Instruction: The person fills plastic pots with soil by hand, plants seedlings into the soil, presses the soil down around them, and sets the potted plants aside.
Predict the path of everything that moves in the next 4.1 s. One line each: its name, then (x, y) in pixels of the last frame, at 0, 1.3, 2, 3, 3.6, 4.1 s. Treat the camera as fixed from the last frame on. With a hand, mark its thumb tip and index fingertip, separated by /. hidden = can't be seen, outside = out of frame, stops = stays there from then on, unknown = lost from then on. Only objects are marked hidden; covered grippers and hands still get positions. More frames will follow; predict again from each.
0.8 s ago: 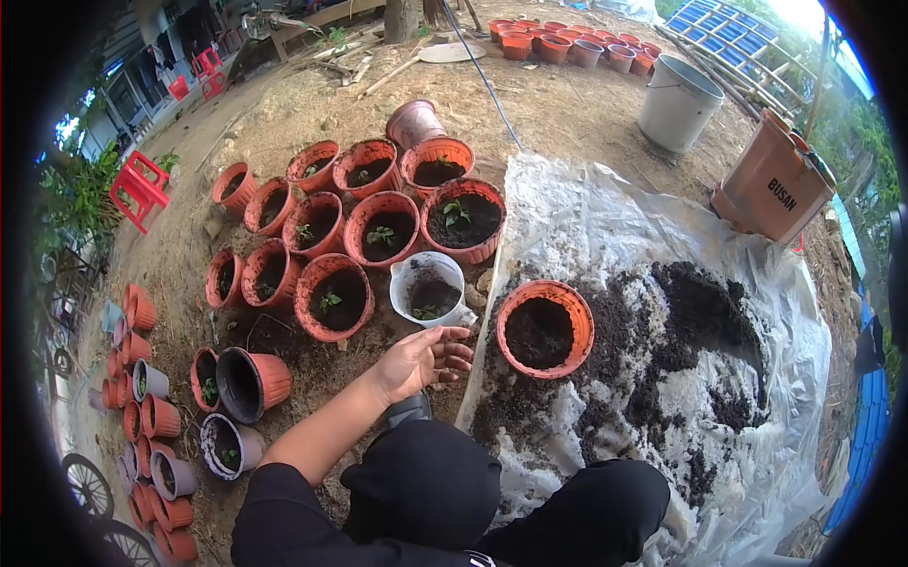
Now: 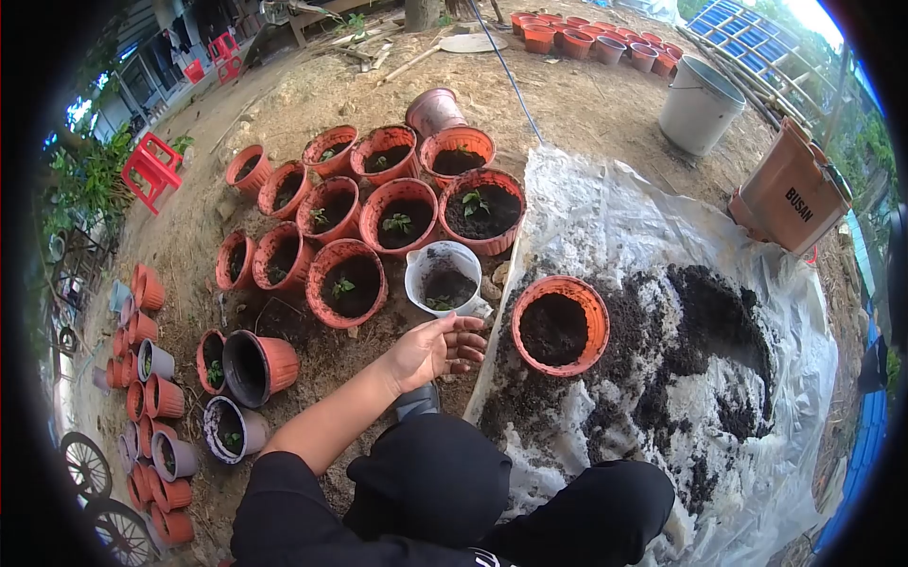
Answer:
black smartphone: hidden hidden (730, 475) hidden outside outside
left hand: (448, 314)/(478, 327) (457, 318)/(479, 333) (608, 547)/(734, 339) outside/(647, 151) outside/(763, 423) outside/(775, 487)
right hand: outside/(632, 565) outside (828, 408)/(799, 388) (861, 294)/(868, 267) (824, 413)/(861, 399) outside

